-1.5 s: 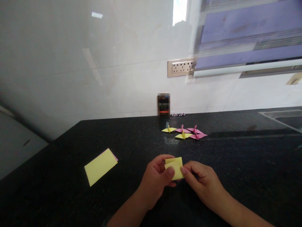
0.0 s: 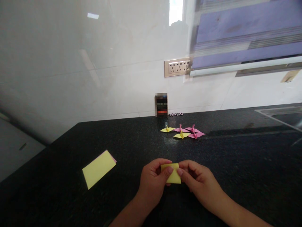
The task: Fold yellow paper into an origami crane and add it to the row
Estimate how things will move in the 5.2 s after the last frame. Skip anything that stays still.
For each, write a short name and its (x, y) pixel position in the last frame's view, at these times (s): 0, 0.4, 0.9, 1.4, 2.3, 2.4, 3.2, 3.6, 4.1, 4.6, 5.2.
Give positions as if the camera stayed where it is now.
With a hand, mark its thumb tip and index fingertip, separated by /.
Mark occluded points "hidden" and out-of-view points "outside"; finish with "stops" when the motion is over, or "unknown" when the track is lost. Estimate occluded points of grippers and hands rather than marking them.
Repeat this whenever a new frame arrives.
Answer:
folded yellow origami paper: (173, 173) (174, 175) (173, 173) (173, 174) (174, 176) (174, 176) (173, 175) (175, 178) (173, 172) (180, 174) (179, 184)
left hand: (173, 168)/(172, 165) (174, 168)/(175, 166) (172, 166)/(172, 164) (172, 167)/(172, 167) (175, 168)/(174, 168) (175, 169)/(174, 168) (170, 169)/(172, 173) (173, 170)/(175, 175) (169, 167)/(171, 171) (173, 170)/(175, 176) (175, 175)/(179, 183)
right hand: (178, 170)/(175, 173) (179, 166)/(176, 173) (178, 170)/(181, 180) (178, 169)/(181, 175) (179, 167)/(181, 179) (179, 167)/(181, 179) (180, 169)/(179, 173) (179, 173)/(179, 179) (182, 170)/(180, 176) (184, 161)/(185, 169) (181, 171)/(181, 179)

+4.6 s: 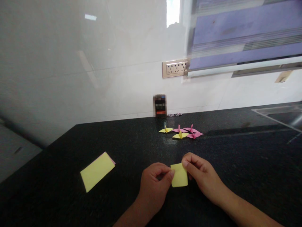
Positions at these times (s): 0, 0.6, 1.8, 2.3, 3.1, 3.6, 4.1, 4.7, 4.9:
folded yellow origami paper: (179, 175) (179, 185) (179, 186) (171, 173) (172, 177) (169, 166) (172, 165) (172, 165) (170, 168)
left hand: (173, 171)/(174, 177) (174, 176)/(178, 184) (174, 174)/(177, 183) (167, 166)/(169, 171) (169, 167)/(171, 173) (162, 159)/(166, 163) (164, 163)/(166, 155) (165, 166)/(166, 156) (165, 164)/(166, 158)
right hand: (184, 162)/(184, 170) (181, 172)/(181, 180) (178, 171)/(182, 181) (180, 168)/(181, 176) (175, 175)/(177, 182) (177, 169)/(182, 183) (182, 164)/(184, 175) (182, 163)/(184, 174) (179, 167)/(182, 180)

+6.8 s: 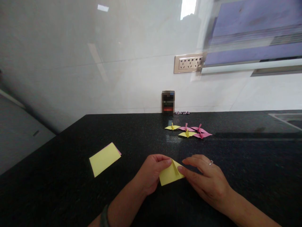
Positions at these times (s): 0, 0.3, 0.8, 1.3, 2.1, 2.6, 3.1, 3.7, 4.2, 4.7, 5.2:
folded yellow origami paper: (171, 173) (169, 172) (169, 171) (168, 171) (169, 172) (173, 173) (173, 176) (173, 175) (172, 177) (172, 176) (172, 179)
left hand: (174, 162)/(174, 164) (172, 161)/(172, 162) (171, 159)/(172, 161) (170, 159)/(172, 162) (173, 161)/(171, 163) (174, 163)/(174, 166) (175, 163)/(174, 165) (173, 160)/(175, 166) (175, 164)/(176, 167) (173, 161)/(175, 168) (178, 167)/(175, 170)
right hand: (190, 174)/(179, 169) (188, 173)/(177, 168) (185, 176)/(175, 168) (186, 177)/(175, 168) (184, 180)/(174, 170) (182, 169)/(176, 168) (181, 170)/(174, 170) (180, 172)/(174, 173) (180, 171)/(174, 172) (180, 171)/(175, 173) (180, 172)/(175, 175)

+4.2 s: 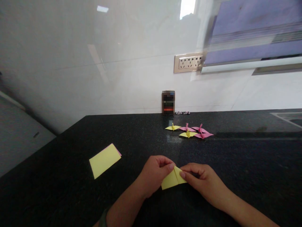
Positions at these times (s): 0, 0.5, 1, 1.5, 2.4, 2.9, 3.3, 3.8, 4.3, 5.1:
folded yellow origami paper: (173, 178) (173, 178) (173, 181) (174, 181) (176, 180) (178, 183) (174, 178) (172, 169) (185, 165) (184, 177)
left hand: (176, 166)/(177, 168) (174, 162)/(175, 169) (179, 168)/(176, 172) (179, 167)/(176, 172) (178, 168)/(178, 177) (178, 171)/(179, 176) (176, 166)/(176, 170) (171, 158)/(170, 162) (174, 159)/(173, 157) (182, 171)/(179, 158)
right hand: (181, 172)/(175, 174) (181, 172)/(176, 174) (182, 174)/(176, 176) (182, 174)/(177, 177) (183, 174)/(181, 182) (184, 173)/(180, 179) (189, 171)/(188, 179) (190, 161)/(189, 170) (194, 169)/(189, 168) (184, 168)/(188, 174)

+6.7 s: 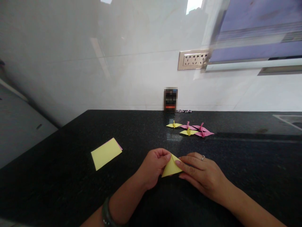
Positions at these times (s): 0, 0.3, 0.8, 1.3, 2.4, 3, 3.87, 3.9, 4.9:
folded yellow origami paper: (171, 167) (172, 167) (172, 167) (172, 169) (178, 176) (177, 177) (179, 177) (179, 177) (173, 165)
left hand: (172, 155)/(173, 159) (172, 155)/(173, 158) (173, 156)/(174, 158) (173, 154)/(174, 160) (180, 163)/(179, 166) (181, 164)/(179, 167) (183, 166)/(180, 169) (182, 165)/(180, 169) (171, 153)/(171, 157)
right hand: (184, 175)/(175, 163) (186, 171)/(175, 162) (187, 172)/(176, 162) (186, 172)/(175, 164) (181, 168)/(183, 175) (181, 167)/(183, 175) (183, 169)/(186, 177) (183, 169)/(186, 177) (191, 165)/(188, 170)

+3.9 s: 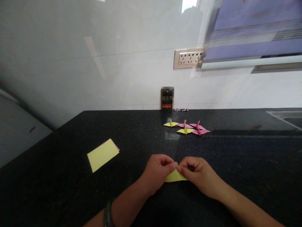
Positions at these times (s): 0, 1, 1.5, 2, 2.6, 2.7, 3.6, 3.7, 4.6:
folded yellow origami paper: (176, 176) (169, 164) (176, 165) (184, 155) (190, 161) (182, 168) (179, 165) stops
left hand: (178, 164)/(177, 168) (167, 152)/(167, 157) (172, 154)/(169, 159) (179, 160)/(178, 165) (170, 151)/(174, 167) (174, 155)/(177, 168) (174, 153)/(175, 161) stops
right hand: (179, 168)/(182, 176) (187, 163)/(184, 169) (174, 170)/(175, 172) (182, 159)/(182, 162) (190, 162)/(185, 161) (190, 172)/(179, 166) (183, 166)/(181, 167) (183, 167)/(181, 169) (183, 166)/(180, 170)

